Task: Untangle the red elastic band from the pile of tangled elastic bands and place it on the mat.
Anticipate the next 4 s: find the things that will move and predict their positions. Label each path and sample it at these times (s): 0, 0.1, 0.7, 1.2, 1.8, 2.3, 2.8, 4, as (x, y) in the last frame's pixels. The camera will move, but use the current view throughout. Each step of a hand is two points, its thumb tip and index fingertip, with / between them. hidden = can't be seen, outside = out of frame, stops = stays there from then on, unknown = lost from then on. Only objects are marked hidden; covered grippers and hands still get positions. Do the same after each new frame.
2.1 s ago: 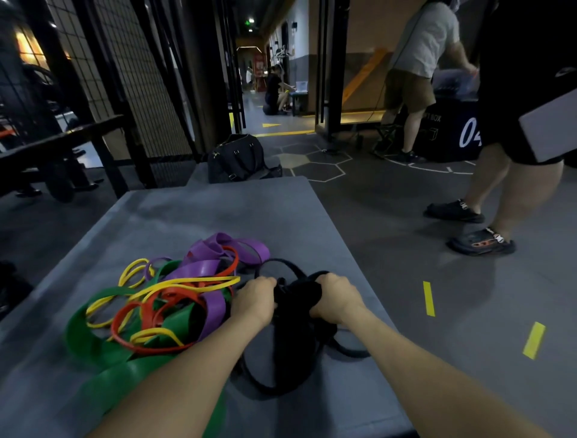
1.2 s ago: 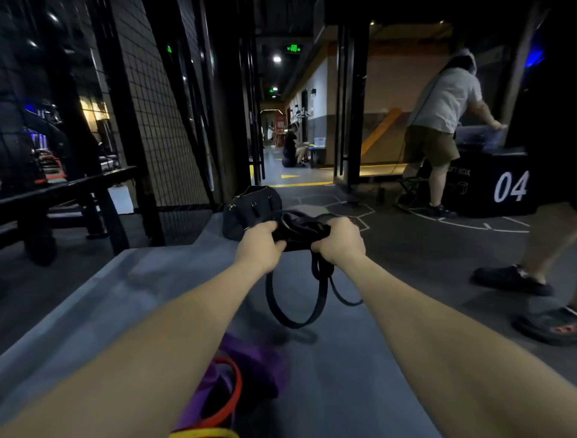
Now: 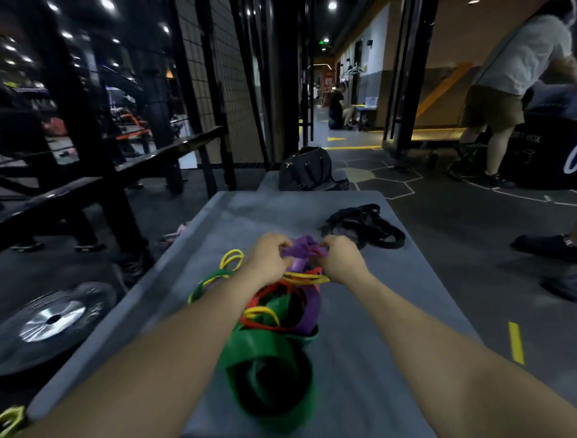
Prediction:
red elastic band: (275, 298) (275, 298) (275, 298) (275, 298) (273, 290) (266, 249) (213, 246) (241, 317)
yellow elastic band: (236, 266) (236, 266) (236, 266) (236, 266) (236, 266) (236, 266) (236, 266) (267, 294)
left hand: (290, 259)/(289, 247) (270, 273)/(268, 258) (234, 330)/(230, 332) (243, 334)/(241, 333) (238, 331)/(239, 327) (247, 261)/(243, 271) (154, 218)/(147, 217) (263, 287)/(272, 275)
right hand: (309, 260)/(318, 255) (297, 270)/(307, 272) (276, 332)/(289, 333) (294, 332)/(289, 320) (268, 327)/(273, 322) (256, 259)/(259, 257) (222, 296)/(237, 252) (285, 287)/(283, 284)

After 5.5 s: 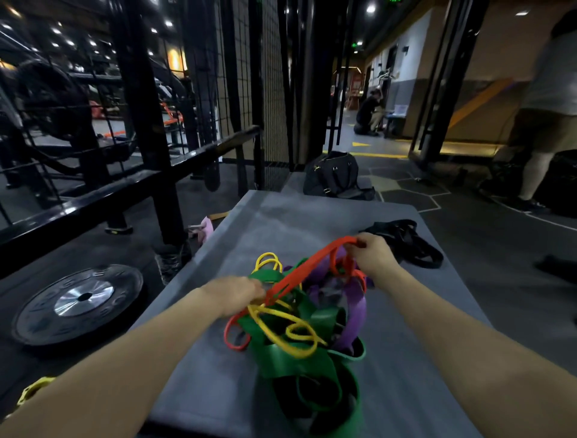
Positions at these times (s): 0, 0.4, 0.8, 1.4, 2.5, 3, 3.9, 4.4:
red elastic band: (311, 264) (329, 259) (324, 226) (319, 226) (338, 260) (347, 299) (336, 306) (335, 285)
yellow elastic band: (275, 316) (291, 314) (286, 300) (287, 320) stops
left hand: (255, 299)/(258, 300) (317, 289)/(312, 279) (312, 221)/(309, 218) (287, 244)/(282, 250) (303, 233)/(303, 219) (324, 266)/(322, 268) (335, 293)/(347, 287) (338, 293)/(336, 276)
right hand: (346, 247)/(348, 253) (352, 255)/(346, 252) (346, 250)/(350, 251) (359, 229)/(361, 240) (346, 260)/(355, 267) (375, 284)/(371, 282) (352, 306)/(363, 311) (355, 286)/(364, 284)

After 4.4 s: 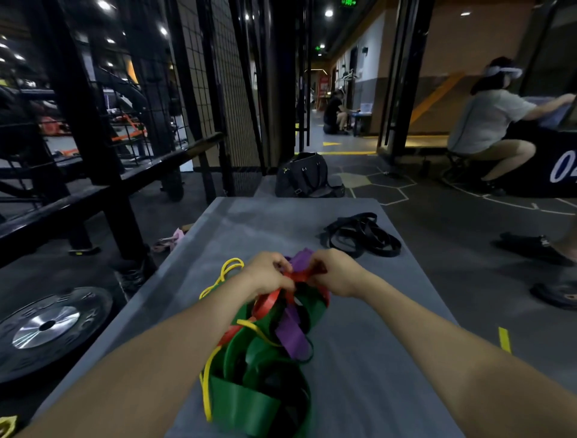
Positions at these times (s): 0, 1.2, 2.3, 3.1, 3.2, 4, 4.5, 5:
red elastic band: (290, 282) (275, 302) (334, 308) (324, 299) (343, 303) (363, 330) (331, 338) (336, 342)
purple elastic band: (293, 307) (293, 307) (293, 307) (293, 307) (293, 307) (293, 307) (300, 285) (297, 283)
left hand: (293, 290)/(291, 273) (266, 305)/(267, 290) (277, 300)/(283, 283) (275, 302)/(280, 284) (275, 301)/(279, 283) (250, 289)/(267, 282) (231, 293)/(248, 285) (220, 290)/(240, 286)
right hand: (308, 280)/(314, 277) (295, 298)/(289, 292) (373, 296)/(376, 288) (325, 278)/(329, 280) (343, 264)/(345, 267) (349, 312)/(349, 290) (301, 286)/(315, 277) (312, 283)/(314, 281)

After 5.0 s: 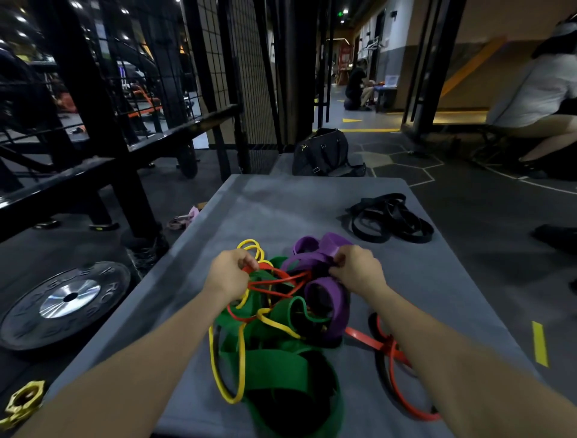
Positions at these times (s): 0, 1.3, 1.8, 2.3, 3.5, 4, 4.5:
red elastic band: (361, 336) (367, 339) (397, 347) (393, 350) (410, 341) (384, 348) (396, 310)
purple elastic band: (320, 271) (329, 284) (344, 269) (341, 269) (315, 278) (307, 285) (323, 284)
left hand: (234, 273)/(255, 270) (248, 231)/(245, 231) (336, 263)/(349, 258) (317, 261)/(326, 258) (266, 269)/(274, 262) (265, 276)/(286, 263) (292, 270)/(314, 263)
right hand: (334, 269)/(337, 267) (322, 260)/(324, 255) (364, 279)/(356, 276) (354, 291)/(351, 286) (421, 282)/(419, 287) (316, 265)/(323, 266) (378, 185)/(366, 199)

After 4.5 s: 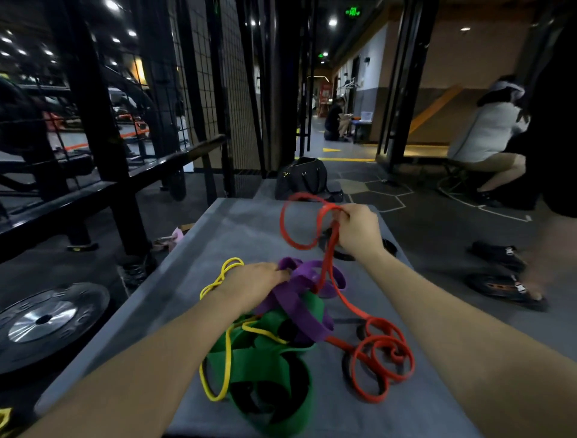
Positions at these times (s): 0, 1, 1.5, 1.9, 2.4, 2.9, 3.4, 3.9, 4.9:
red elastic band: (359, 312) (377, 342) (381, 352) (378, 351) (378, 344) (376, 360) (385, 364) (422, 357) (416, 363)
yellow elastic band: (229, 327) (229, 327) (229, 327) (229, 327) (213, 337) (229, 308) stops
purple elastic band: (299, 291) (329, 290) (324, 283) (324, 283) (303, 281) (311, 285) stops
wide green elastic band: (261, 361) (268, 359) (271, 359) (265, 348) (241, 347) (264, 357) (263, 355) (262, 332) (262, 332)
left hand: (274, 281)/(292, 275) (328, 319)/(322, 297) (294, 316)/(308, 303) (265, 295)/(282, 280) (221, 285)/(231, 271) (291, 311)/(306, 298) (277, 302)/(274, 302) (362, 335)/(358, 311) (373, 359)/(385, 357)
right hand: (343, 211)/(335, 221) (415, 306)/(423, 297) (363, 312)/(358, 307) (369, 275)/(369, 278) (403, 278)/(387, 265) (339, 343)/(349, 324) (370, 337)/(365, 325) (438, 354)/(440, 334) (386, 355)/(412, 347)

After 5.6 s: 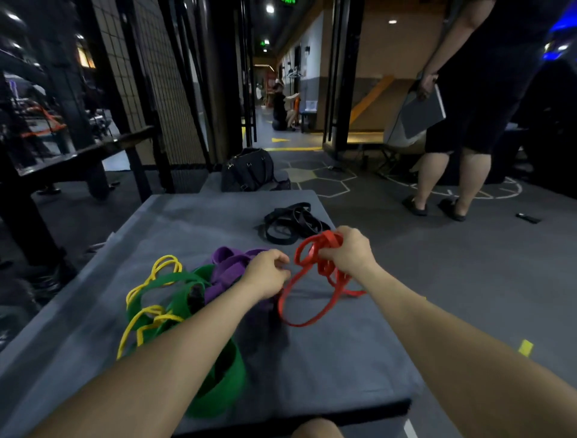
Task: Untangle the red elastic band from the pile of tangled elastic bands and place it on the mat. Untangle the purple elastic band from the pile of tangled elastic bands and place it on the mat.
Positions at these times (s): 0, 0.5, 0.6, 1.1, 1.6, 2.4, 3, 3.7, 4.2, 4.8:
red elastic band: (320, 264) (291, 182) (277, 173) (220, 189) (228, 219) (217, 225) stops
yellow elastic band: (149, 307) (149, 307) (149, 307) (149, 307) (149, 307) (149, 307) (141, 319) (124, 304) (137, 298) (167, 283)
wide green elastic band: (189, 321) (189, 321) (189, 321) (189, 321) (189, 321) (189, 321) (189, 348) (183, 348) (183, 350) (189, 347)
left hand: (286, 274)/(286, 264) (256, 208)/(254, 198) (245, 197)/(242, 186) (206, 201)/(202, 195) (207, 225)/(204, 217) (161, 298)/(159, 284) (142, 335)/(135, 334) (130, 250)/(137, 250) (152, 256)/(162, 249) (159, 273)/(152, 281)
right hand: (320, 253)/(326, 245) (289, 169)/(292, 159) (273, 162)/(276, 156) (220, 184)/(225, 181) (236, 220)/(241, 219) (197, 280)/(214, 269) (191, 308)/(198, 277) (178, 290)/(178, 283) (160, 284)/(161, 284) (206, 265)/(196, 264)

